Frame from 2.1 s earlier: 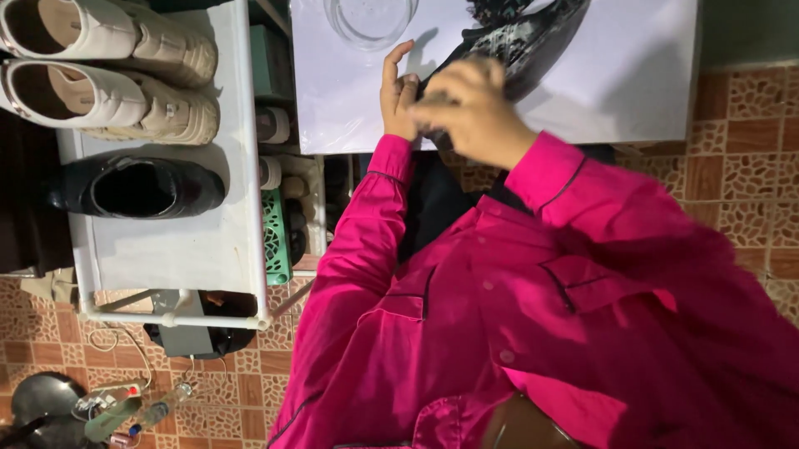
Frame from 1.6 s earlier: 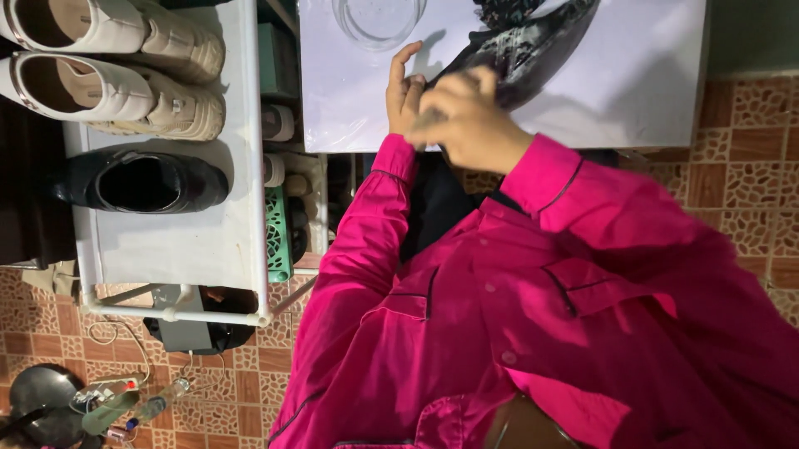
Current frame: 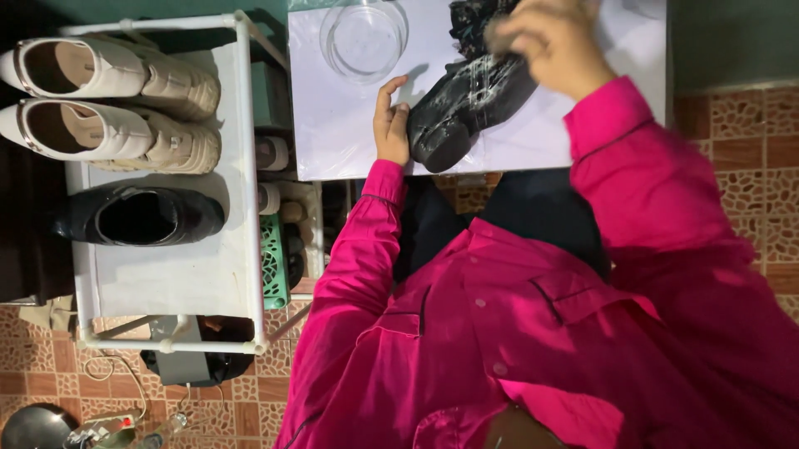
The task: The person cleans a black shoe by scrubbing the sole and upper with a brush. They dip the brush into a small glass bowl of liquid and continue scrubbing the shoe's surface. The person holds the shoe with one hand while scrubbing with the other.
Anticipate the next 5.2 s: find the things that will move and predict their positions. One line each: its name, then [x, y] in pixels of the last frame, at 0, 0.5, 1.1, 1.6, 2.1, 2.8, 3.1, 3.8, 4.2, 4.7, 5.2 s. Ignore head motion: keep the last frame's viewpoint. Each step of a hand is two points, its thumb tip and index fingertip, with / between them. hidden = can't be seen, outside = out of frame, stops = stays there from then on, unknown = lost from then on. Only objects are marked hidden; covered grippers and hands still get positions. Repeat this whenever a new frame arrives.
wooden shoe brush: [512, 30] [543, 9] [572, 6] [521, 53] [525, 49] [531, 53] [533, 52] [557, 38] [530, 69] [529, 73] [513, 102]
left hand: [405, 104]/[406, 78] [404, 104]/[405, 79] [404, 107]/[405, 81] [405, 109]/[406, 82] [404, 109]/[404, 82] [403, 107]/[403, 81] [403, 107]/[404, 82] [403, 108]/[414, 98] stops
right hand: [526, 28]/[511, 20] outside/[562, 1] outside [538, 65]/[518, 46] [539, 57]/[532, 40] [504, 62]/[516, 55] [511, 72]/[539, 40] [528, 72]/[571, 20] [511, 97]/[550, 49] [508, 107]/[539, 71] [497, 133]/[524, 88]

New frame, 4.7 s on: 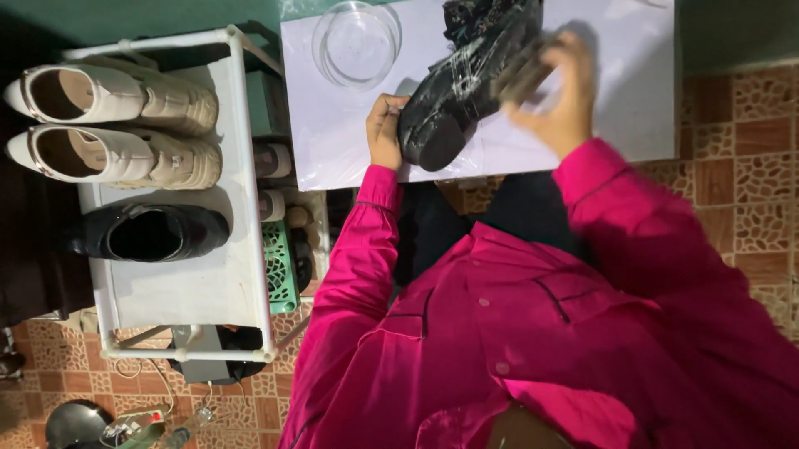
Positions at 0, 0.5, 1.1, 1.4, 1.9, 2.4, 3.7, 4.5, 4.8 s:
wooden shoe brush: [526, 71] [510, 101] [548, 34] [554, 47] [549, 63] [525, 96] [529, 97] [507, 66] [507, 67]
right hand: [505, 107]/[536, 69] [495, 134]/[522, 86] [525, 66]/outside [524, 79]/[571, 21] [526, 98]/[565, 41] [513, 123]/[545, 68] [503, 129]/[536, 87] [486, 94]/[524, 33] [486, 96]/[517, 41]

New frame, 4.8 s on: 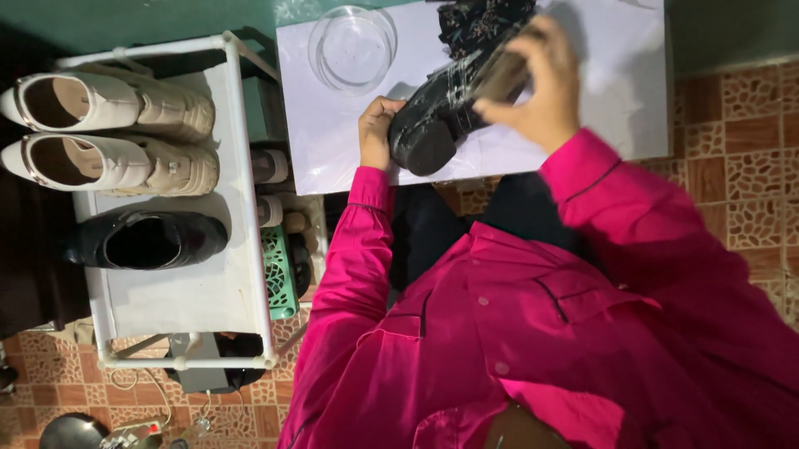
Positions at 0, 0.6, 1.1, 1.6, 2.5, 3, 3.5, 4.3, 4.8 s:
wooden shoe brush: [504, 72] [528, 107] [504, 88] [499, 66] [520, 36] [537, 9] [516, 42] [500, 62] [530, 35]
right hand: [484, 101]/[515, 47] [507, 141]/[532, 84] [487, 113]/[526, 56] [471, 86]/[494, 42] [503, 32]/[522, 19] [528, 8]/[523, 7] [498, 39]/[500, 38] [483, 61]/[494, 53] [519, 22]/[521, 36]

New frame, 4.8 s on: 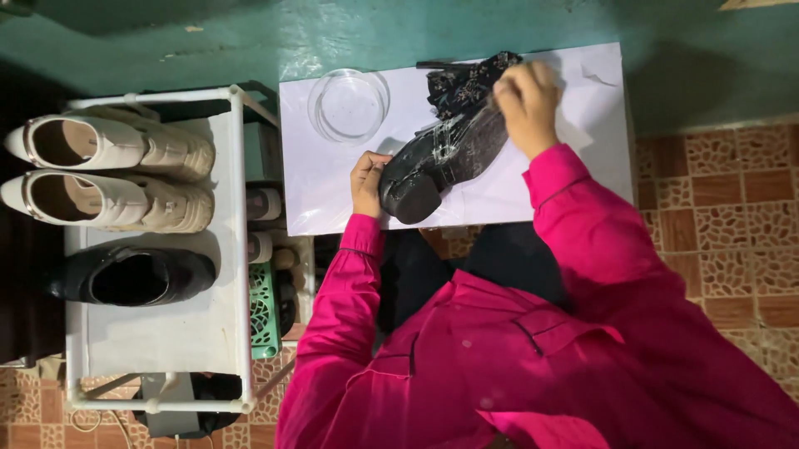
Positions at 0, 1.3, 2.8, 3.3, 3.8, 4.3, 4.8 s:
wooden shoe brush: [504, 95] [524, 108] [524, 77] [514, 79] [468, 124] [460, 127] [450, 141]
right hand: [494, 84]/[496, 96] [510, 128]/[543, 71] [509, 88]/[537, 39] [488, 93]/[507, 64] [448, 146]/[459, 102] [450, 161]/[447, 123] [448, 175]/[438, 151]

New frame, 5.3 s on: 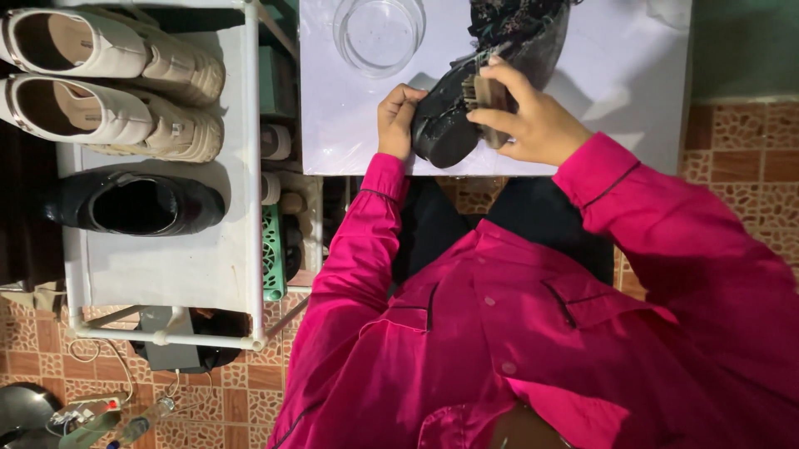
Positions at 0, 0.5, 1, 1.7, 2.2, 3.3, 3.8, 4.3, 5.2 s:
wooden shoe brush: [489, 107] [490, 93] [490, 102] [485, 96] [481, 89] [480, 102] [478, 98] [483, 106] [509, 71]
right hand: [495, 134]/[472, 104] [489, 130]/[498, 94] [496, 128]/[493, 100] [483, 130]/[504, 80] [484, 123]/[496, 82] [485, 138]/[490, 105] [484, 135]/[489, 102] [498, 133]/[503, 101] [502, 114]/[516, 77]

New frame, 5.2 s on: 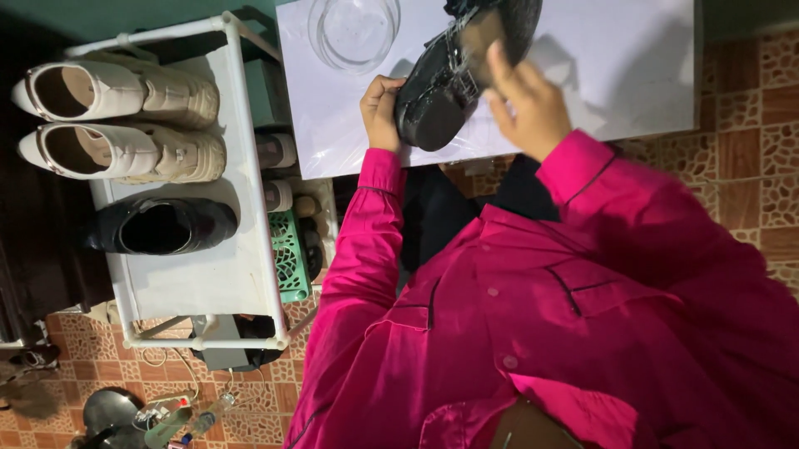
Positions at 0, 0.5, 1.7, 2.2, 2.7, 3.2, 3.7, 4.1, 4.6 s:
wooden shoe brush: [483, 46] [480, 41] [458, 55] [490, 29] [495, 60] [484, 67] [502, 57] [521, 47] [490, 65]
right hand: [485, 92]/[490, 53] [493, 84]/[477, 51] [473, 90]/[463, 54] [492, 71]/[492, 25] [493, 93]/[504, 41] [483, 106]/[490, 60] [505, 90]/[509, 49] [510, 82]/[533, 31] [496, 99]/[497, 59]

